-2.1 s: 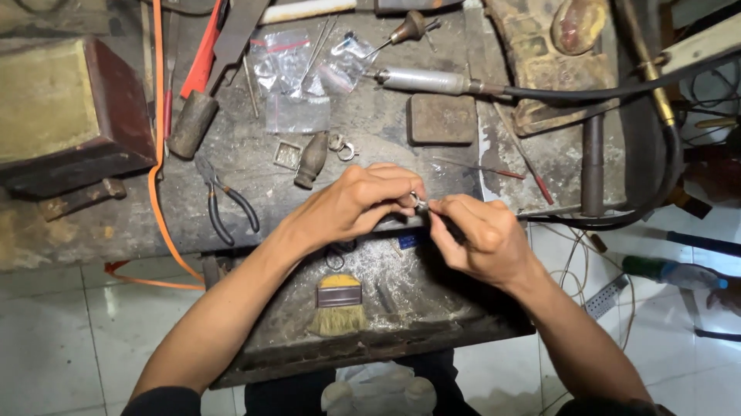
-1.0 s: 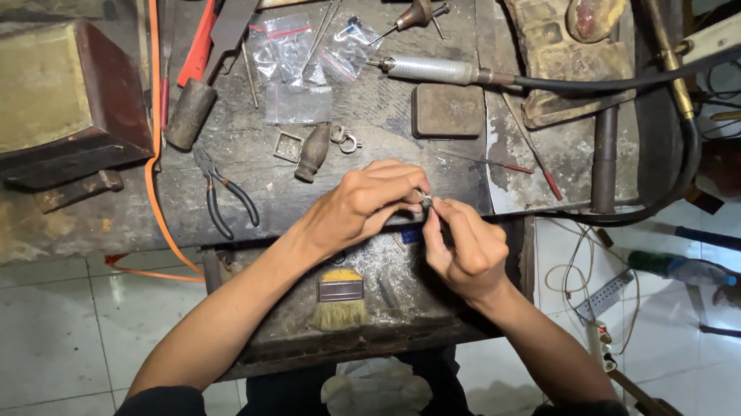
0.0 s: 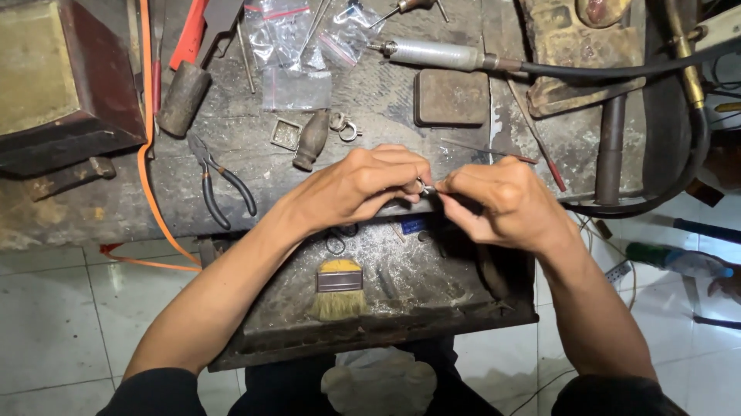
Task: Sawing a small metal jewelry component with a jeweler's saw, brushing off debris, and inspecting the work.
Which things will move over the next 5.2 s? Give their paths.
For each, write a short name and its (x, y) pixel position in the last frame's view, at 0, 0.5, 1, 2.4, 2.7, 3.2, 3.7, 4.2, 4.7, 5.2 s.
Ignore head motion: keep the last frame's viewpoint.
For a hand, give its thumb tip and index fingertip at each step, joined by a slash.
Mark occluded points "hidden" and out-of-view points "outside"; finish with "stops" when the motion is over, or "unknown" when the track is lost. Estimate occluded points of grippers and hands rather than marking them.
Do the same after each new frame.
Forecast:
graver with dark wooden handle: (463, 201) (480, 202) (462, 207) (456, 219) (454, 215) (459, 207) (450, 219) (460, 205) stops
left hand: (422, 197)/(416, 203) (424, 199)/(422, 194) (424, 189)/(417, 202) (423, 204)/(411, 205) (422, 203)/(416, 203) (417, 196)/(427, 193) (418, 190)/(427, 193) (420, 192)/(420, 198) stops
right hand: (443, 195)/(448, 199) (450, 191)/(453, 172) (425, 188)/(430, 182) (436, 198)/(435, 202) (433, 197)/(433, 203) (437, 193)/(436, 194) stops

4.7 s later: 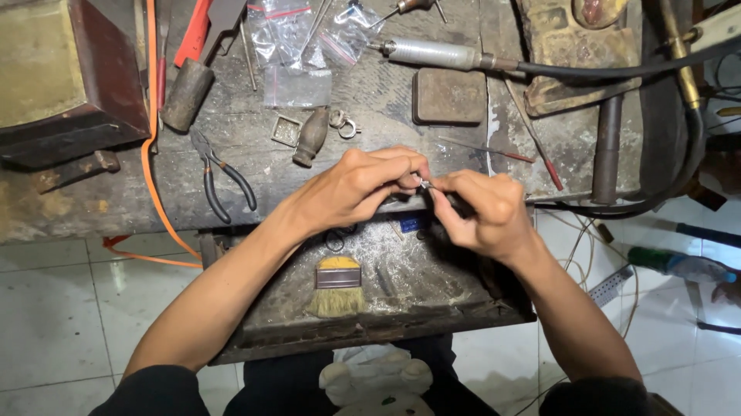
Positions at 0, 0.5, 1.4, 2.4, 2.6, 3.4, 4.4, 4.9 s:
silver ring: (421, 181) (422, 180) (422, 182) (420, 165) stops
graver with dark wooden handle: (456, 202) (456, 200) (446, 211) (475, 191) (474, 198) (464, 189) (458, 187) (452, 188)
left hand: (416, 187)/(413, 193) (415, 185)/(414, 190) (417, 183)/(418, 188) (413, 165)/(423, 151) (410, 156)/(424, 155) (405, 158)/(425, 152) (410, 163)/(412, 160) (412, 165)/(409, 164)
right hand: (437, 190)/(438, 193) (435, 189)/(436, 191) (433, 190)/(433, 192) (447, 183)/(445, 174) (451, 184)/(446, 170) (441, 179)/(440, 170) (441, 172)/(440, 175) (436, 171)/(436, 172)

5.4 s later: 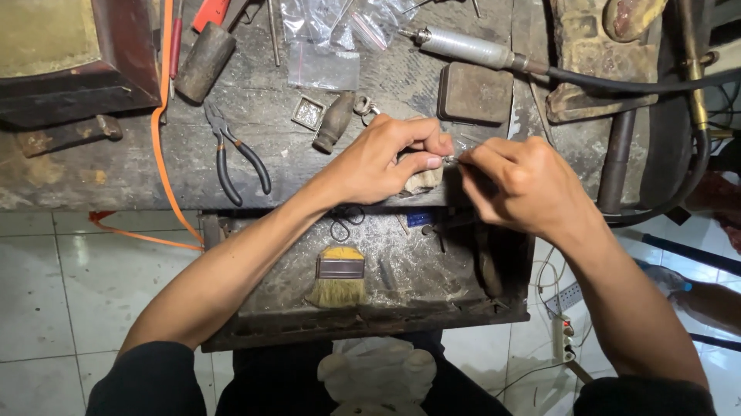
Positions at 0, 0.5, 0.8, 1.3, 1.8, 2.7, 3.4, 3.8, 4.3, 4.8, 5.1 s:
silver ring: (447, 159) (446, 161) (446, 162) (442, 163) (447, 163) (444, 162) (436, 146) (438, 146) (438, 150) (445, 160) (449, 160)
graver with dark wooden handle: (483, 179) (483, 176) (480, 174) (489, 191) (475, 185) (484, 177) (485, 184) (475, 195) (479, 190) (491, 195) (489, 189)
left hand: (442, 163)/(438, 162) (442, 164)/(439, 164) (443, 163)/(440, 162) (436, 157)/(448, 155) (440, 161)/(446, 158) (439, 159)/(445, 154) (436, 150)/(447, 118) (437, 154)/(450, 132) (439, 159)/(441, 140) (438, 161)/(451, 150) (442, 161)/(448, 154)
right hand: (470, 171)/(477, 175) (467, 172)/(483, 178) (471, 174)/(486, 177) (470, 177)/(467, 176) (461, 173)/(462, 170) (466, 175)/(468, 168) (458, 169)/(456, 146) (446, 175)/(438, 162) (455, 177)/(454, 160) (466, 175)/(461, 166) (464, 169)/(460, 166)

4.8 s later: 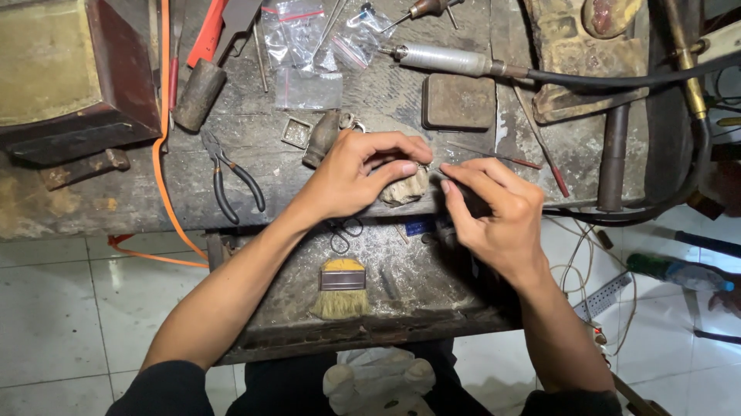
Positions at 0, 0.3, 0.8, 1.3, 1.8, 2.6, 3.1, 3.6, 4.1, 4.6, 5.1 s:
silver ring: (424, 166) (428, 166) (427, 166) (427, 166) (428, 166) (427, 165) (423, 165) (422, 168) (421, 157) (422, 160) (431, 193)
graver with dark wooden handle: (472, 198) (471, 192) (465, 192) (466, 191) (462, 189) (464, 178) (487, 173) (468, 178) (464, 179) (474, 183) (474, 216)
left hand: (417, 168)/(429, 156) (420, 168)/(427, 160) (420, 167)/(421, 163) (420, 167)/(420, 164) (421, 168)/(421, 167) (422, 167)/(419, 167) (417, 165)/(424, 159) (417, 160)/(429, 158) (416, 163)/(428, 142) (417, 167)/(428, 146) (426, 198)/(430, 189)
right hand: (447, 179)/(440, 172) (445, 174)/(440, 172) (442, 174)/(439, 176) (444, 172)/(441, 173) (443, 172)/(444, 174) (446, 175)/(458, 177) (454, 164)/(445, 156) (433, 167)/(430, 168) (429, 152)/(430, 153) (449, 164)/(454, 154) (447, 199)/(448, 199)

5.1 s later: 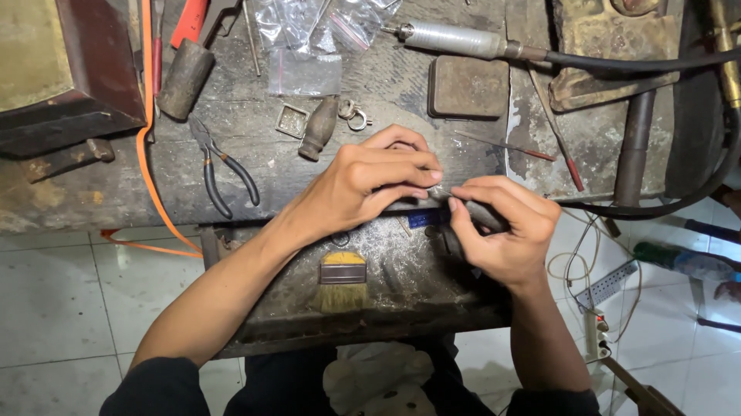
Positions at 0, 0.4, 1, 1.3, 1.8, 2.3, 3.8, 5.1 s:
silver ring: (437, 190) (434, 184) (438, 187) (436, 188) (433, 183) (428, 155) (419, 146) (385, 128)
graver with dark wooden handle: (482, 214) (477, 216) (473, 214) (475, 214) (474, 212) (487, 195) (481, 186) (532, 61)
left hand: (431, 194)/(436, 185) (434, 196)/(432, 190) (437, 197)/(419, 199) (435, 196)/(419, 200) (430, 191)/(420, 194) (425, 151)/(436, 146) (420, 158)/(421, 137) (389, 149)/(392, 119)
right hand: (453, 194)/(455, 195) (451, 193)/(451, 195) (450, 195)/(450, 199) (451, 197)/(450, 200) (455, 196)/(453, 194) (460, 175)/(457, 164) (448, 168)/(449, 164) (510, 48)/(516, 23)

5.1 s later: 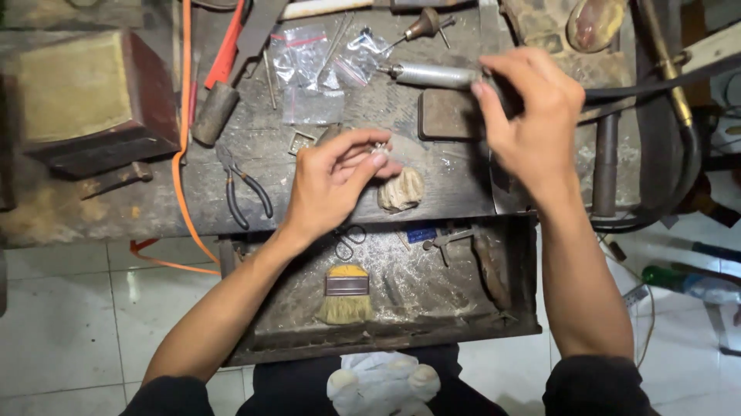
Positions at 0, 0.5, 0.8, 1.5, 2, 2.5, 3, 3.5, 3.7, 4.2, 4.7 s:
silver ring: (381, 149) (351, 186) (335, 206) stops
graver with dark wooden handle: (505, 92) (462, 56) (461, 50) stops
small clear zip bag with dark stones: (360, 58) (360, 58) (360, 58) (360, 58) (361, 56) (361, 56) (400, 229) (397, 241) (408, 240) (423, 237) (406, 238)
left hand: (384, 165)/(385, 140) (339, 218)/(341, 200) (402, 316)/(413, 294) (326, 83)/(343, 106) (332, 59)/(325, 66) (338, 52)/(333, 64) (386, 226)/(380, 226) (389, 254)/(383, 215) (390, 248)/(386, 222) (391, 242)/(390, 221) (379, 240)/(381, 229)
right hand: (480, 82)/(482, 63) (456, 75)/(451, 58) (426, 246)/(377, 244) (415, 267)/(413, 261) (449, 249)/(447, 243) (446, 244)/(441, 240) (414, 253)/(412, 220) (414, 242)/(407, 223) (429, 231)/(429, 215) (447, 227)/(437, 241) (462, 223)/(428, 214)

